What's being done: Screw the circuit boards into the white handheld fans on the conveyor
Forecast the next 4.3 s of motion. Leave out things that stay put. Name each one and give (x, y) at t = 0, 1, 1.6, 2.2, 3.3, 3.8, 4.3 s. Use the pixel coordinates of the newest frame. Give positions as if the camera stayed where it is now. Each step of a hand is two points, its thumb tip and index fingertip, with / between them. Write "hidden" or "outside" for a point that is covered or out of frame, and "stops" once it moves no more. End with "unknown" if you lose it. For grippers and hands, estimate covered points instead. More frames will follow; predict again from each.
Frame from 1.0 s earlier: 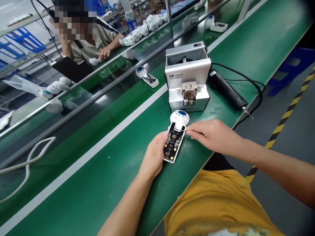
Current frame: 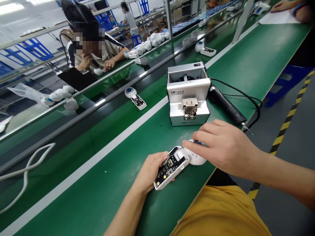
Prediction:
white handheld fan with circuit board: (178, 164) (174, 171) (175, 173) (184, 176) (187, 195) (185, 169) (176, 153)
left hand: (172, 152)/(174, 163) (168, 156)/(168, 172) (170, 159)/(168, 171) (178, 162)/(179, 177) (190, 181)/(198, 188) (179, 164)/(184, 162) (172, 158)/(174, 151)
right hand: (196, 144)/(187, 144) (184, 150)/(192, 158) (184, 149)/(191, 158) (191, 158)/(201, 161) (222, 194)/(234, 206) (204, 143)/(200, 134) (181, 150)/(186, 136)

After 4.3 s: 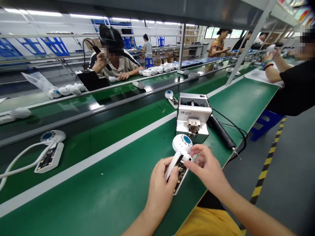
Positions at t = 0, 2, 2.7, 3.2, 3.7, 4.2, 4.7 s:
white handheld fan with circuit board: (179, 163) hidden (161, 143) (162, 142) (163, 150) (167, 154) (188, 149)
black electric screwdriver: (221, 132) (221, 132) (221, 132) (226, 137) (240, 116) (238, 117) (232, 85)
left hand: (175, 166)/(177, 161) (160, 111)/(163, 118) (159, 147)/(161, 143) (160, 148)/(162, 143) (155, 156)/(156, 152) (162, 170)/(160, 155) (180, 164)/(181, 147)
right hand: (184, 160)/(189, 149) outside (211, 70)/(212, 67) (215, 124)/(219, 126) (229, 130)/(253, 110) (219, 139)/(220, 122) (217, 101)/(230, 90)

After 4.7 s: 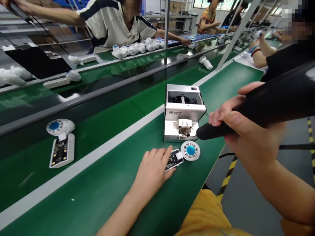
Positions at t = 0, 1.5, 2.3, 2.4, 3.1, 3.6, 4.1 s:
white handheld fan with circuit board: (179, 157) (177, 164) (176, 165) (175, 164) (172, 166) stops
black electric screwdriver: hidden (210, 133) (207, 130) (204, 131) (194, 136) (197, 138) (234, 153)
left hand: (171, 168)/(172, 150) (173, 173)/(173, 157) (175, 173)/(172, 158) (174, 174)/(172, 158) (156, 155)/(160, 152) (160, 156)/(162, 153) (171, 169)/(176, 164)
right hand: (220, 113)/(239, 96) (183, 144)/(189, 129) (170, 149)/(177, 136) (170, 147)/(176, 132) (168, 140)/(176, 126) (170, 143)/(179, 129) (212, 166)/(223, 142)

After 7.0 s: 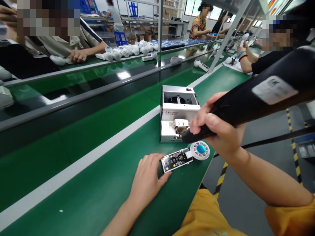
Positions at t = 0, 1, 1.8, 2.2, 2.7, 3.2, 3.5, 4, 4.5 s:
white handheld fan with circuit board: (185, 157) (185, 156) (180, 162) (181, 161) (186, 156) stops
black electric screwdriver: (256, 97) (250, 107) (207, 129) (192, 127) (254, 105) (237, 116) (244, 109) (245, 113) (241, 112)
right hand: (203, 116)/(212, 103) (198, 118)/(210, 103) (164, 150)/(170, 133) (159, 151)/(163, 134) (201, 115)/(211, 103) (206, 120)/(217, 105) (200, 118)/(209, 106) (202, 118)/(214, 104) (203, 117)/(213, 101)

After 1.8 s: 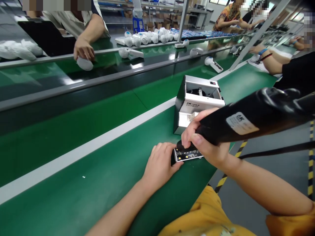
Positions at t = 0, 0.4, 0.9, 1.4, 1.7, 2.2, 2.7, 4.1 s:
white handheld fan with circuit board: (192, 154) (193, 154) (198, 150) (198, 151) (198, 151) (198, 151) (198, 151) (189, 153)
black electric screwdriver: (246, 119) (226, 116) outside (293, 107) (301, 100) (304, 105) (299, 103) (262, 158)
right hand: (188, 137)/(198, 120) (183, 137)/(191, 120) (238, 105)/(254, 92) (246, 110)/(264, 94) (236, 108)/(249, 96) (240, 108)/(259, 93) (241, 106)/(259, 89) (231, 172)/(245, 141)

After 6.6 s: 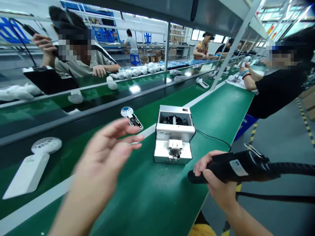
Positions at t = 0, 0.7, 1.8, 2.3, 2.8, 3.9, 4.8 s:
black electric screwdriver: (234, 168) (237, 179) (241, 145) (231, 146) (231, 147) (218, 192) (246, 224)
white handheld fan with circuit board: (131, 118) (119, 127) (174, 187) (173, 187) (174, 187) (173, 191) (171, 187)
left hand: (125, 137)/(123, 129) (124, 132)/(114, 127) (159, 200)/(164, 179) (158, 200)/(162, 182) (159, 200)/(162, 182) (171, 185)/(173, 184) (179, 208)/(176, 209)
right hand: (204, 168)/(214, 157) (207, 183)/(212, 161) (191, 148)/(198, 135) (200, 146)/(205, 131) (190, 149)/(196, 136) (219, 207)/(222, 171) outside/(234, 203)

